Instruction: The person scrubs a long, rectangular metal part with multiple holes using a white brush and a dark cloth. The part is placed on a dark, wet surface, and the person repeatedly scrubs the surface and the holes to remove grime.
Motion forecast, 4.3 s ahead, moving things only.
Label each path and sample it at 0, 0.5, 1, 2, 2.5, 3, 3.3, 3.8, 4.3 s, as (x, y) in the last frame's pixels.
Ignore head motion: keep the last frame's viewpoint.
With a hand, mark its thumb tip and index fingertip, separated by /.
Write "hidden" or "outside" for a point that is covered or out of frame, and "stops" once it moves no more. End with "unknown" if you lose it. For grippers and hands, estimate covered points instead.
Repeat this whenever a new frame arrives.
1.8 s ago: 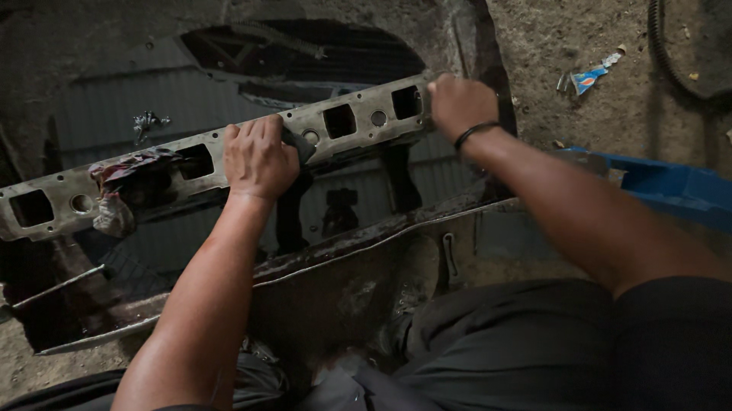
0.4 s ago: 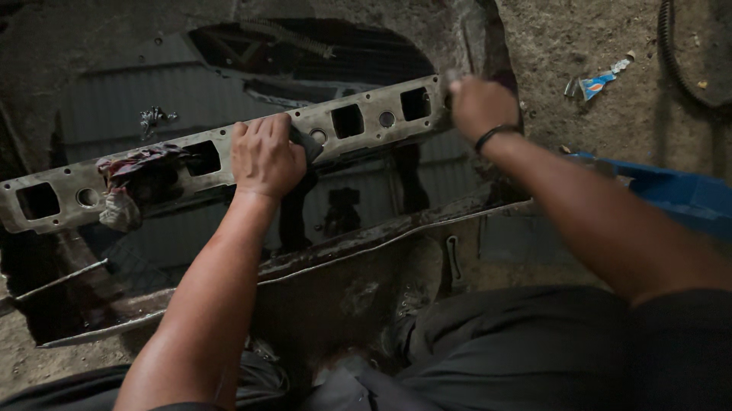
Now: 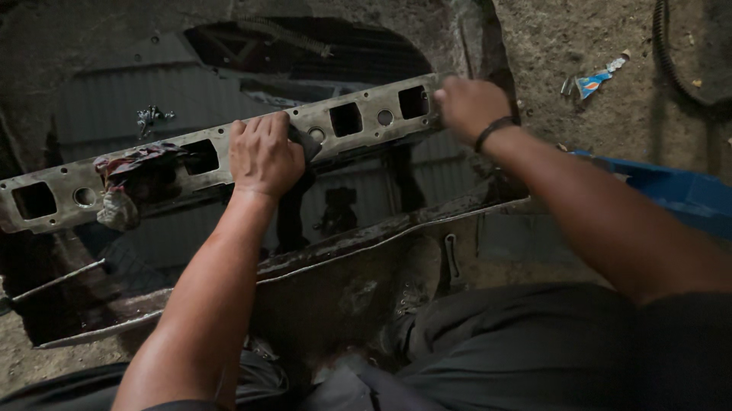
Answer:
yellow-handled scraper blade: (441, 85) (400, 138) (372, 167) (330, 180) (347, 179) (380, 128) (408, 130) (387, 134) (375, 142)
dark sandpaper piece: (304, 143) (302, 141) (266, 160) hidden hidden hidden hidden hidden hidden
left hand: (285, 139)/(284, 125) (289, 139)/(289, 123) (251, 163)/(243, 138) (267, 185)/(269, 176) (267, 195)/(272, 182) (270, 195)/(275, 177) (275, 186)/(279, 173) (272, 193)/(275, 175) (274, 195)/(275, 177)
right hand: (439, 90)/(451, 95) (397, 113)/(396, 120) (368, 147)/(376, 148) (325, 157)/(331, 161) (334, 153)/(342, 159) (380, 105)/(379, 108) (404, 111)/(414, 87) (384, 117)/(388, 89) (369, 124)/(371, 99)

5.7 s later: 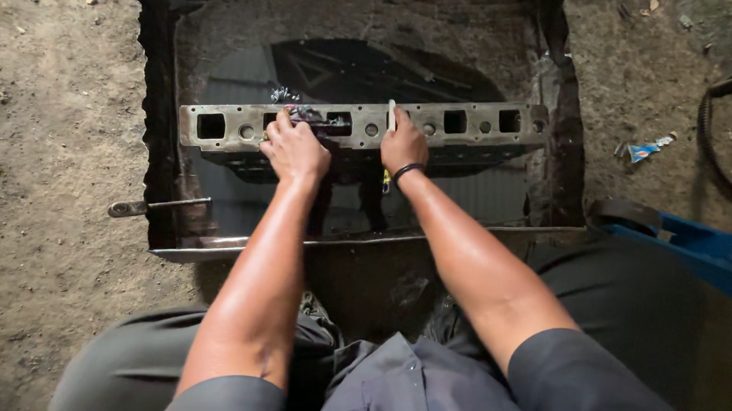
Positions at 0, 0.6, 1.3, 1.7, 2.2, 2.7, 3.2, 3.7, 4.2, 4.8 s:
yellow-handled scraper blade: (389, 145) (390, 147) (394, 148) (358, 150) (374, 151) (380, 155) (378, 155) (392, 150) (356, 148) (308, 151)
stained cloth rag: (307, 121) (336, 147) (343, 159) (340, 166) stops
left hand: (314, 144)/(305, 130) (340, 194)/(342, 186) (338, 205)/(337, 201) (260, 113)/(263, 100) (272, 129)/(226, 123) (289, 145)/(220, 119) (292, 146)/(224, 119) stops
right hand: (391, 128)/(395, 105) (388, 131)/(392, 110) (394, 131)/(399, 107) (363, 136)/(364, 109) (379, 135)/(379, 111) (379, 136)/(377, 112) (382, 138)/(379, 113) (394, 130)/(394, 105) (357, 130)/(361, 103) (313, 140)/(309, 115)

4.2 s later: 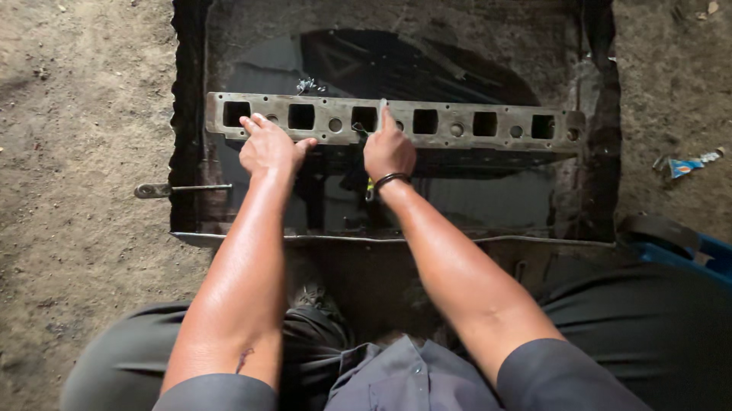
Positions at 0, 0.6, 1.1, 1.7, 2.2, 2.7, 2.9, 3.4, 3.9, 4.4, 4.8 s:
yellow-handled scraper blade: (376, 148) (327, 149) (329, 147) (326, 150) (324, 148) (309, 150) (305, 151) (313, 149) (339, 153) (371, 169) (364, 180)
left hand: (314, 144)/(247, 112) (315, 144)/(249, 113) (316, 144)/(252, 114) (315, 144)/(253, 114) (311, 142)/(251, 112) (294, 145)/(266, 129) (289, 146)/(268, 130) (286, 146)/(270, 128) (289, 141)/(267, 127) (343, 103)/(345, 113) (349, 124)/(355, 136)
right hand: (378, 131)/(384, 103) (333, 138)/(331, 111) (329, 126)/(328, 97) (326, 130)/(327, 103) (326, 130)/(326, 103) (307, 131)/(301, 103) (306, 133)/(302, 105) (312, 130)/(311, 102) (338, 133)/(336, 107) (375, 141)/(365, 130) (368, 142)/(361, 141)

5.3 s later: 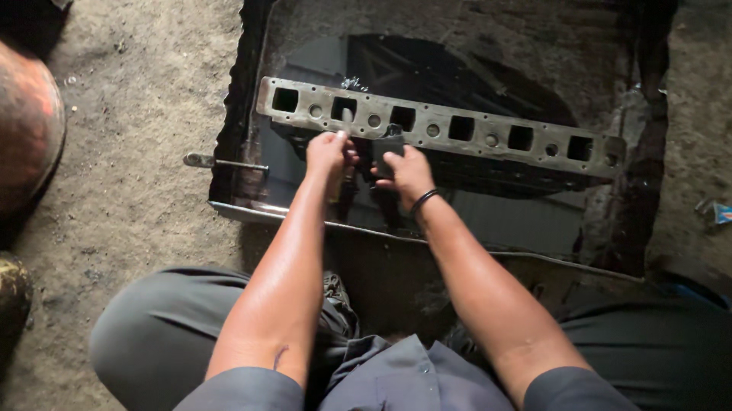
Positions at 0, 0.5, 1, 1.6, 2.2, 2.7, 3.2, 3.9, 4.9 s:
yellow-handled scraper blade: (341, 154) (303, 83) (292, 92) (278, 102) (281, 109) (288, 112) (312, 120) (305, 111) (311, 109)
dark sandpaper piece: (388, 153) (405, 141) (405, 131) (375, 103) (376, 106) stops
left hand: (345, 131)/(351, 144) (303, 75)/(295, 84) (263, 4)/outside (285, 101)/(279, 104) (283, 105)/(279, 113) (291, 106)/(288, 115) (315, 113)/(310, 121) (306, 108)/(301, 118) (310, 107)/(311, 112)
right hand: (387, 153)/(382, 149) (404, 140)/(401, 136) (406, 133)/(411, 128) (379, 109)/(383, 102) (382, 113)/(385, 106) stops

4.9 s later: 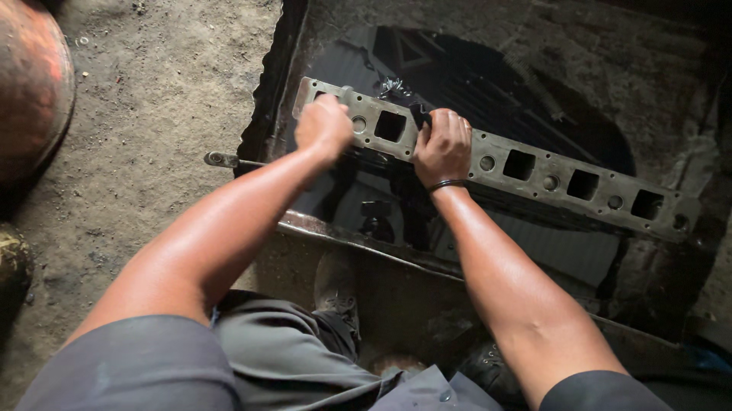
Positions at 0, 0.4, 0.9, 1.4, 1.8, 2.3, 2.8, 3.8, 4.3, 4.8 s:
yellow-handled scraper blade: (341, 107) (359, 112) (366, 110) (379, 115) (380, 166) (390, 144) (334, 151) (315, 160) (313, 165) (294, 153)
dark sandpaper piece: (420, 116) (421, 116) (421, 114) (426, 109) stops
left hand: (340, 106)/(339, 111) (361, 110)/(355, 119) (368, 109)/(362, 118) (387, 116)/(378, 124) (396, 137)/(394, 143) (398, 143)/(387, 152) (347, 145)/(338, 155) (326, 133)/(317, 144) (321, 140)/(312, 149) (303, 122)/(296, 132)
right hand: (425, 126)/(431, 120) (427, 125)/(433, 118) (428, 122)/(433, 115) (432, 118)/(437, 113) (432, 119)/(438, 113) (433, 118)/(440, 111) stops

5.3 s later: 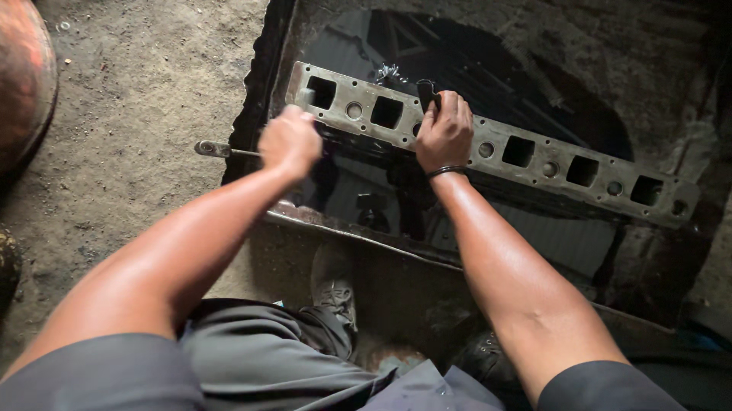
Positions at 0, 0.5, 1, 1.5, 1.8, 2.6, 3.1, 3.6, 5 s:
yellow-handled scraper blade: (297, 126) (297, 125) (286, 111) (292, 99) (306, 104) (320, 117) (319, 111) (366, 117) (348, 124)
left hand: (312, 113)/(305, 124) (310, 112)/(300, 122) (292, 92)/(284, 103) (302, 82)/(293, 94) (313, 85)/(304, 96) (326, 93)/(317, 106) (331, 92)/(320, 103) (374, 109)/(362, 118) (359, 101)/(350, 113)

